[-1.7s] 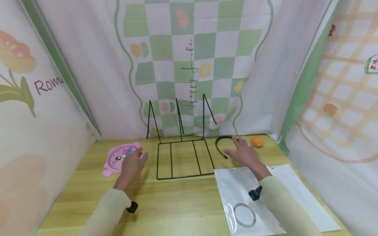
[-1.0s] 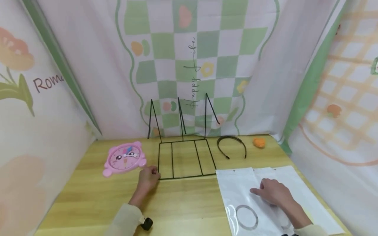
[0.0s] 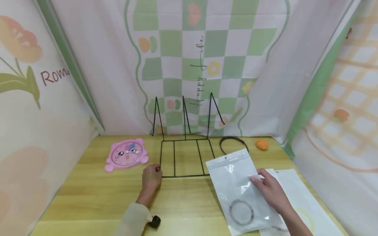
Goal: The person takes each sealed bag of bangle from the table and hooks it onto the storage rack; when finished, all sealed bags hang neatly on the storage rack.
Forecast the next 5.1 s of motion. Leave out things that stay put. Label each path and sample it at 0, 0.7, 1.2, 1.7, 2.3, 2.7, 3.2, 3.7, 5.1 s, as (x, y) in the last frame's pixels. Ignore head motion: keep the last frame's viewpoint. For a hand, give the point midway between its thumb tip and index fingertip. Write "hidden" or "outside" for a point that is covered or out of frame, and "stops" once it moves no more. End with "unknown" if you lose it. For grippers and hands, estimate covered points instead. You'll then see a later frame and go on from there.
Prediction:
sealed bag with mottled brown bangle: (241, 191) (185, 168) (168, 158) (167, 153) (166, 138) (164, 133) (161, 125) (161, 121) (158, 120)
right hand: (258, 177) (212, 163) (190, 149) (189, 142) (190, 131) (187, 125) (183, 119) (189, 119) (290, 194)

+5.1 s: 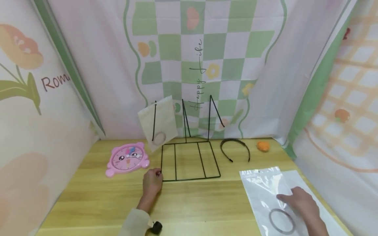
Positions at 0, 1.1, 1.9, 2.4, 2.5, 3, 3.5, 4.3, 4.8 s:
sealed bag with gray-purple bangle: (274, 202) (230, 180) (199, 159) (198, 157) (197, 156) (193, 153) (189, 140) (187, 128) (186, 126)
right hand: (292, 195) (251, 169) (222, 151) (220, 148) (219, 147) (216, 142) (214, 132) (211, 122) (209, 120)

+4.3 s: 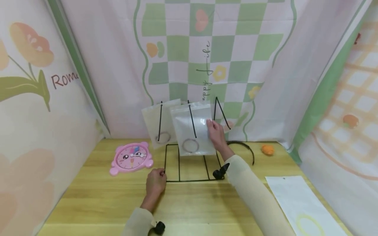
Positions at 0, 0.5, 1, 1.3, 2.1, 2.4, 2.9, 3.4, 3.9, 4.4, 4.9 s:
sealed bag with yellow bangle: (302, 208) (302, 208) (302, 208) (302, 208) (302, 208) (303, 209) (301, 209) (298, 197) (284, 186) (275, 181) (256, 176)
right hand: (216, 124) (215, 122) (222, 132) (243, 147) (312, 193) (317, 201) (327, 201) (327, 187) (311, 184) (303, 181) (282, 172)

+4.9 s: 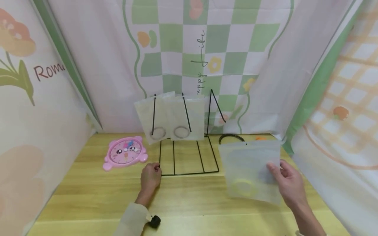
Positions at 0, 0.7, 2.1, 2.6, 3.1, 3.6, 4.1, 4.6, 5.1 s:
sealed bag with yellow bangle: (252, 170) (235, 163) (223, 147) (220, 140) (219, 135) (217, 130) (215, 126) (214, 125) (213, 121)
right hand: (276, 164) (260, 157) (247, 138) (247, 136) (242, 129) (239, 123) (236, 119) (235, 117) (234, 114)

